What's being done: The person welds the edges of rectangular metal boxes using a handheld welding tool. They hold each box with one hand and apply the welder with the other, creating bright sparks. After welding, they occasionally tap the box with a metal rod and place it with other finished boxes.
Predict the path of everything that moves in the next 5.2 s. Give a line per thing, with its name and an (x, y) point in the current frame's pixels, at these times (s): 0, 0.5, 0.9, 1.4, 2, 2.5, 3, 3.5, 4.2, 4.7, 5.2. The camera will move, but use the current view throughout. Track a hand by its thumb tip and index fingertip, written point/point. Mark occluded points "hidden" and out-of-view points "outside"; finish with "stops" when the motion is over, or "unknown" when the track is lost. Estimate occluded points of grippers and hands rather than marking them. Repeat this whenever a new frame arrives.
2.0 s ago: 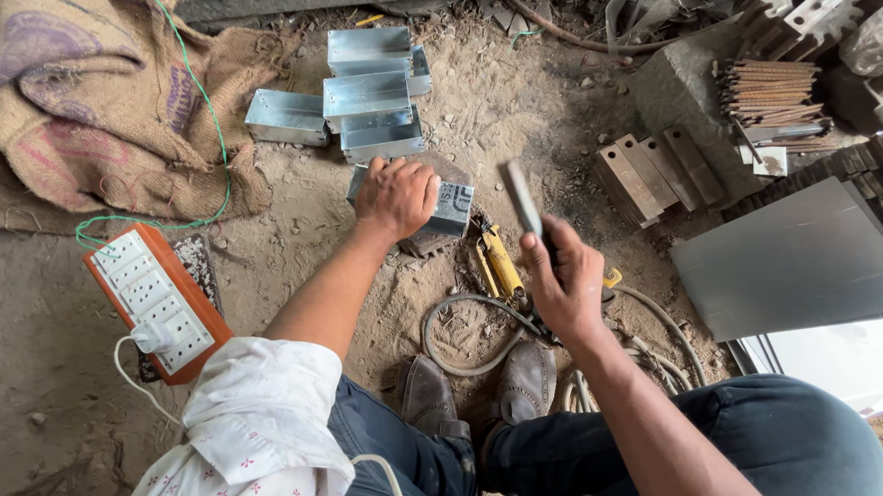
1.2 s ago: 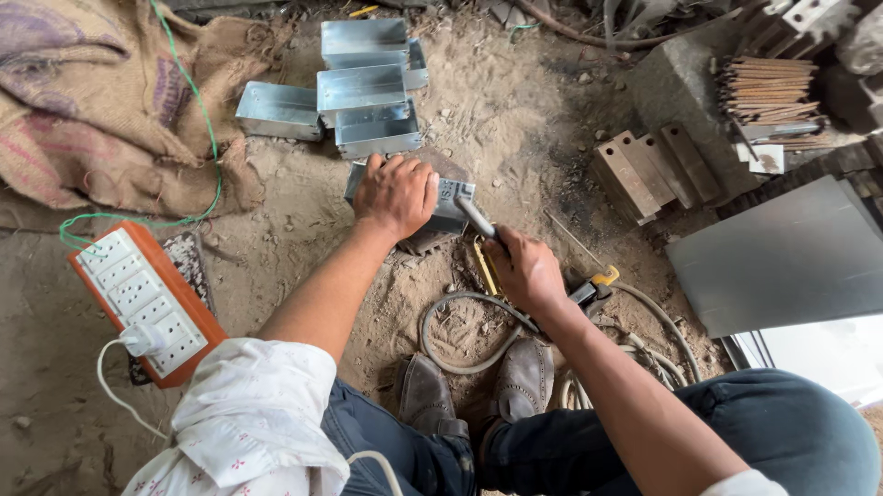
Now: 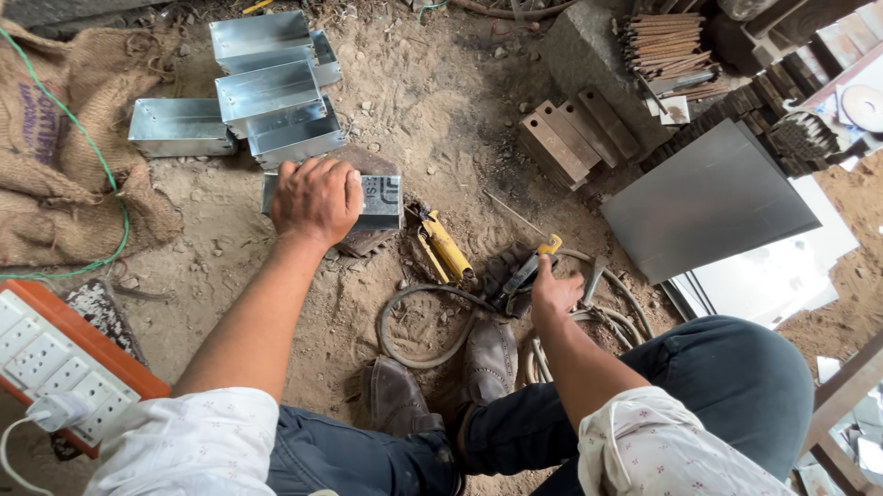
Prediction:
galvanized metal box with printed lettering: (356, 200) (335, 209) (254, 259) (254, 259) (254, 259) (254, 259) (254, 259) (337, 210) (330, 199) (337, 200) (350, 190)
yellow welding electrode holder with rag-wrapped handle: (524, 273) (517, 278) (497, 323) hidden (316, 366) (385, 323) (291, 455) (402, 416) (450, 378) (539, 308) (565, 242)
left hand: (353, 171)/(345, 187) (357, 165)/(359, 141) (418, 230)/(416, 210) (497, 290)/(489, 248) (492, 264)/(493, 235) (509, 287)/(506, 227) (387, 205)/(377, 178) (329, 209)/(344, 159) (313, 179)/(322, 171) (336, 207)/(325, 162) (333, 209)/(318, 164)
right hand: (541, 258)/(581, 275) (512, 263)/(536, 267) (525, 248)/(552, 254) (500, 237)/(532, 219) (521, 230)/(531, 202) (540, 236)/(514, 222) (507, 258)/(529, 234) (485, 277)/(505, 245) (481, 291)/(501, 260) (479, 295)/(497, 266) (491, 289)/(505, 269)

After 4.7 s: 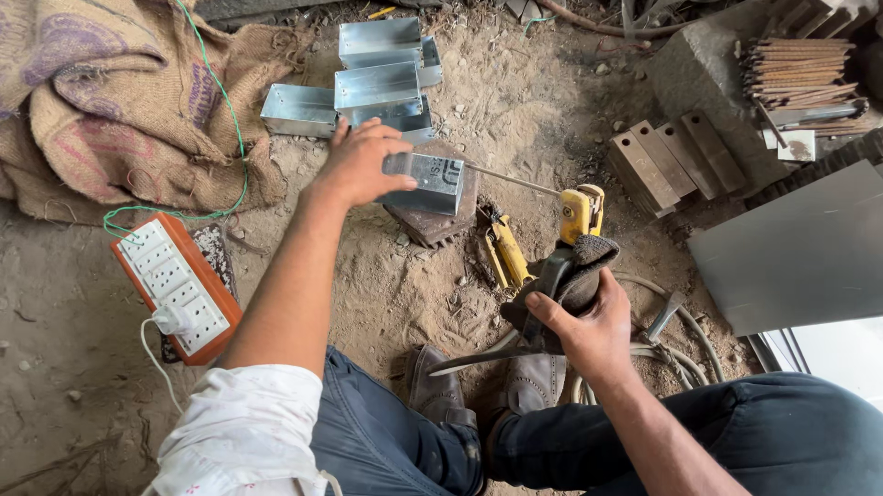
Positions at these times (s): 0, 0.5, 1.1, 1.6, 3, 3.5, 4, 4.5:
galvanized metal box with printed lettering: (414, 180) (427, 174) (430, 167) (428, 171) (430, 165) (434, 168) (443, 157) (428, 173)
yellow welding electrode holder with rag-wrapped handle: (561, 267) (575, 267) (569, 275) (567, 283) (563, 284) (554, 292) (563, 292) (567, 290)
right hand: (532, 301)/(557, 277) (545, 297)/(565, 281) (534, 304)/(554, 293) (537, 312)/(557, 295) (531, 317)/(555, 300) (526, 320)/(549, 299) (529, 319)/(578, 297) (534, 320)/(556, 302)

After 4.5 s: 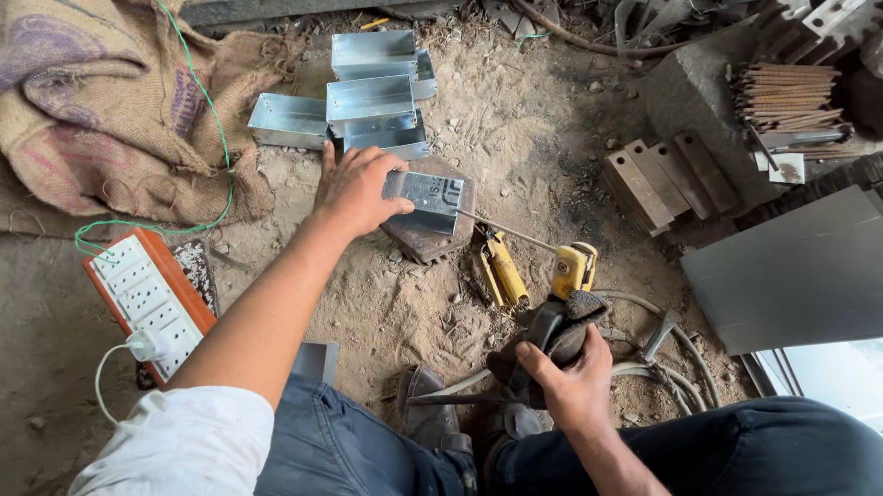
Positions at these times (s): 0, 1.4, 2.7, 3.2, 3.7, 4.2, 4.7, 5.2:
yellow welding electrode holder with rag-wrapped handle: (556, 316) (553, 316) (552, 318) (561, 310) (555, 312) (552, 313) (586, 306) (566, 297)
right hand: (522, 348)/(545, 328) (521, 350)/(544, 329) (516, 348)/(538, 330) (526, 341)/(549, 321) (521, 344)/(543, 324) (520, 345)/(541, 330) (549, 335)/(566, 308) (534, 325)/(548, 313)

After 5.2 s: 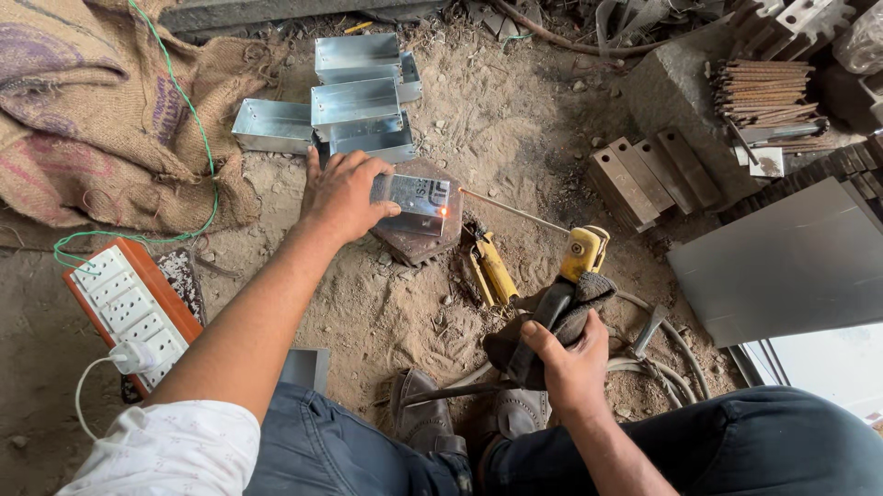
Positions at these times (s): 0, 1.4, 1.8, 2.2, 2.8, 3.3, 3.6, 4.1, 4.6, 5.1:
yellow welding electrode holder with rag-wrapped handle: (560, 298) (551, 299) (551, 298) (550, 300) (580, 292) (556, 295) (553, 296) (568, 295) (565, 294) (557, 299)
left hand: (397, 216)/(386, 171) (377, 215)/(378, 173) (377, 216)/(376, 174) (376, 216)/(377, 177) (378, 220)/(382, 172) (382, 223)/(387, 169) (382, 223)/(386, 171) (380, 221)/(384, 174) (378, 225)/(390, 172) (373, 229)/(394, 171)
right hand: (529, 326)/(543, 313) (522, 327)/(537, 312) (521, 329)/(535, 316) (521, 329)/(535, 316) (549, 316)/(563, 303) (528, 326)/(537, 310) (526, 327)/(536, 312) (533, 323)/(549, 309) (537, 324)/(547, 305) (530, 328)/(541, 312)

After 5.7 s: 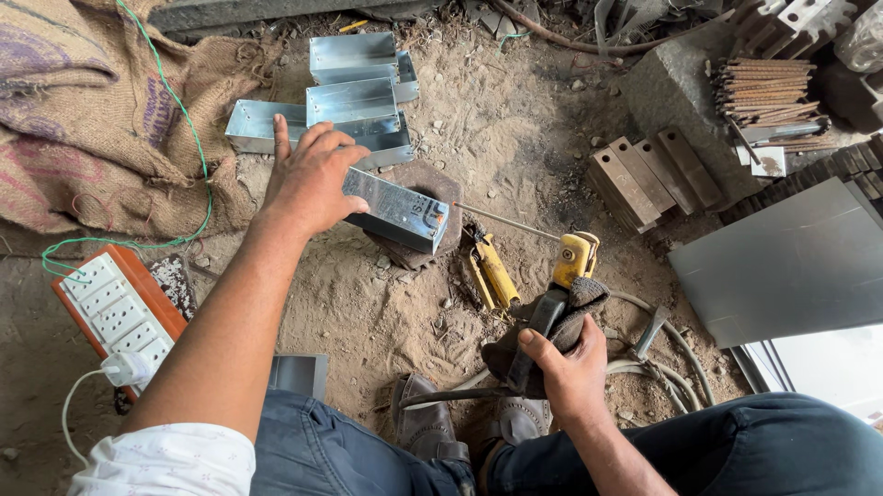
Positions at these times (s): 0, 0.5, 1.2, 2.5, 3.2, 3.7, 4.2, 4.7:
yellow welding electrode holder with rag-wrapped handle: (555, 303) (553, 305) (553, 305) (568, 296) stops
left hand: (365, 213)/(364, 153) (363, 215)/(363, 149) (362, 208)/(363, 148) (356, 228)/(368, 165) (354, 225)/(369, 172) stops
right hand: (525, 334)/(539, 320) (525, 335)/(538, 320) (524, 336)/(539, 314) (536, 325)/(550, 313) stops

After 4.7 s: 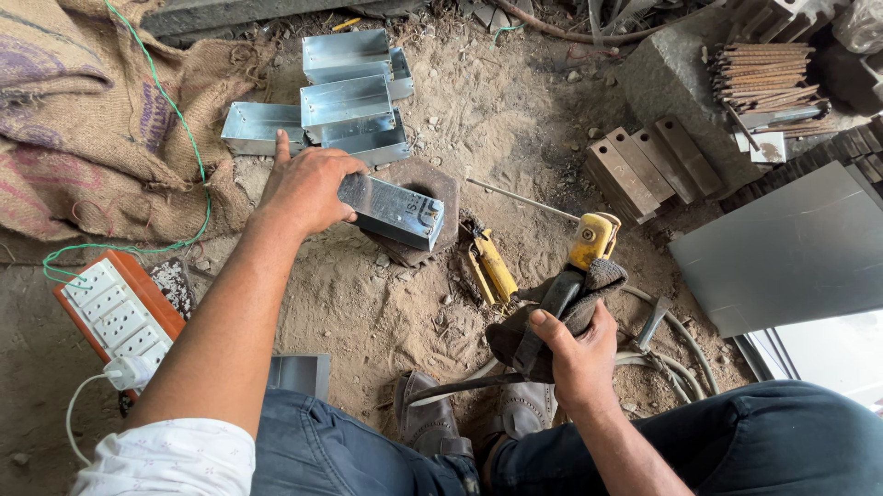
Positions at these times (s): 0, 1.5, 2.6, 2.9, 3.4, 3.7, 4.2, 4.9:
galvanized metal box with printed lettering: (386, 209) (381, 185) (403, 217) (416, 214) (424, 206) (436, 177) (438, 185) (422, 199)
yellow welding electrode holder with rag-wrapped handle: (567, 284) (572, 287) (576, 285) (577, 285) (587, 283) (617, 280) (609, 276) (603, 277)
left hand: (350, 224)/(362, 172) (351, 185)/(356, 173) (395, 244)/(424, 198) (413, 249)/(426, 186) (406, 221)/(418, 184) (430, 203)/(414, 145) (433, 222)/(416, 144) (407, 225)/(409, 160)
right hand: (538, 316)/(549, 302) (544, 312)/(557, 301) (550, 309)/(559, 299) (548, 310)/(558, 299) (557, 306)/(568, 294) (586, 296)/(598, 285) (579, 293)/(592, 284) (573, 298)/(587, 286)

